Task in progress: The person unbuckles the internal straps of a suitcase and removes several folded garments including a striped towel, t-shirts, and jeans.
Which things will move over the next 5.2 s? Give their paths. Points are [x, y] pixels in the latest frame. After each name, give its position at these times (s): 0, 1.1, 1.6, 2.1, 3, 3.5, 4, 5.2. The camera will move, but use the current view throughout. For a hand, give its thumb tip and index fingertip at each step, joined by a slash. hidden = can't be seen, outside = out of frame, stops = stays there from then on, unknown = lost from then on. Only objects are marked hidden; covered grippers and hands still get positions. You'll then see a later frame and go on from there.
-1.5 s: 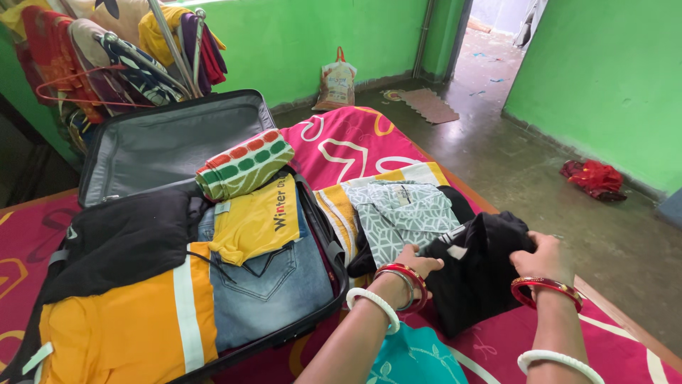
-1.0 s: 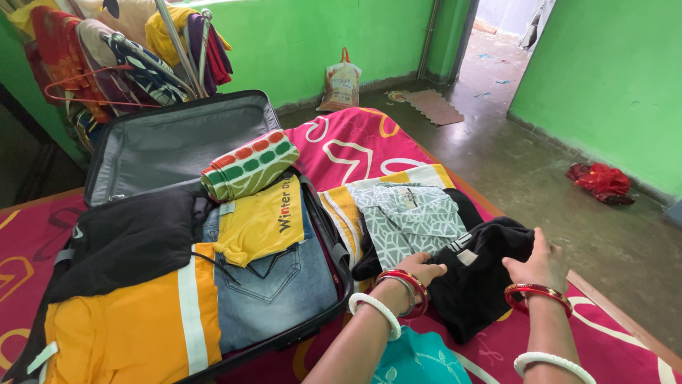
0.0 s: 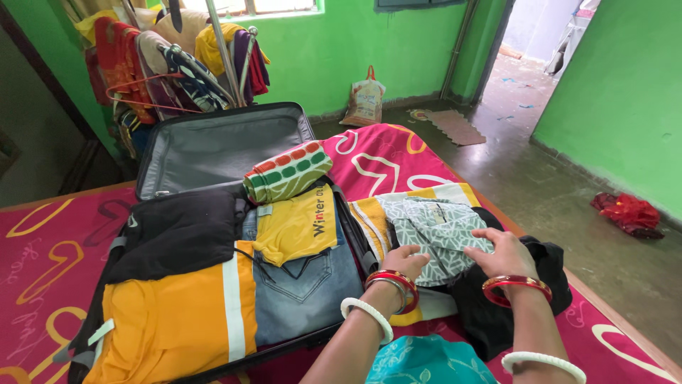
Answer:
yellow t-shirt with Winter print: [296, 225] [296, 225] [296, 225] [296, 221] [312, 232] [317, 241] [320, 241] [381, 202]
left hand: [430, 256]/[420, 248] [323, 245]/[288, 243] [303, 243]/[262, 251] [306, 241]/[279, 249] [299, 240]/[273, 250] [302, 247]/[287, 258] [317, 258]/[291, 249] [377, 233]/[355, 213]
right hand: [466, 251]/[475, 234] [347, 229]/[355, 207] [335, 239]/[349, 216] [327, 232]/[332, 218] [352, 244]/[352, 232] [346, 240]/[363, 229] [338, 241]/[354, 236] [403, 208]/[412, 195]

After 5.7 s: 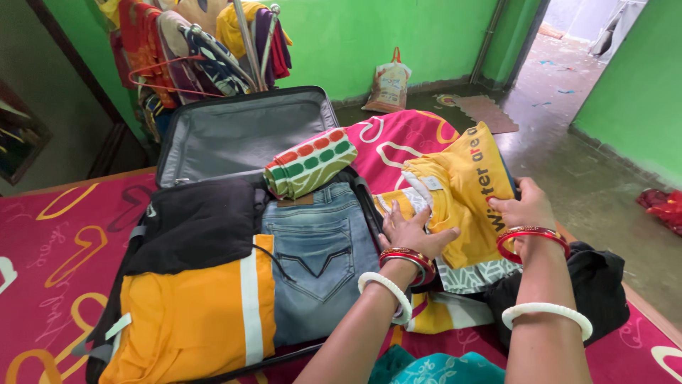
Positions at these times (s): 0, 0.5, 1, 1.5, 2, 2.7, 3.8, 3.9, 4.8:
yellow t-shirt with Winter print: [464, 197] [478, 208] [494, 221] [499, 217] stops
left hand: [458, 233]/[428, 208] [481, 252]/[447, 220] [467, 253]/[442, 216] [453, 246]/[429, 221] [435, 242]/[413, 216] [394, 225]/[365, 193] [319, 197]/[285, 161] [315, 194]/[280, 158] [312, 185]/[284, 160]
right hand: [488, 199]/[498, 181] [511, 204]/[533, 187] [464, 227]/[469, 208] [461, 218]/[467, 202] [437, 221]/[445, 202] [391, 207]/[397, 194] [338, 187]/[350, 165] [334, 184]/[350, 162] [314, 162]/[339, 151]

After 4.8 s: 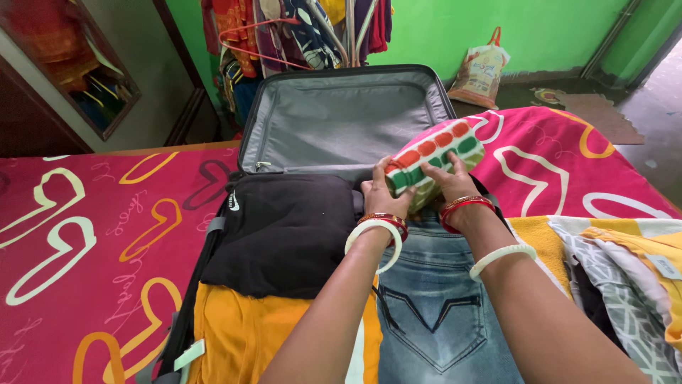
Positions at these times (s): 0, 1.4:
rolled towel with red and green dots: [432, 160] [640, 179]
left hand: [415, 191]/[386, 154] [592, 244]/[545, 190]
right hand: [426, 164]/[450, 155] [609, 196]/[634, 152]

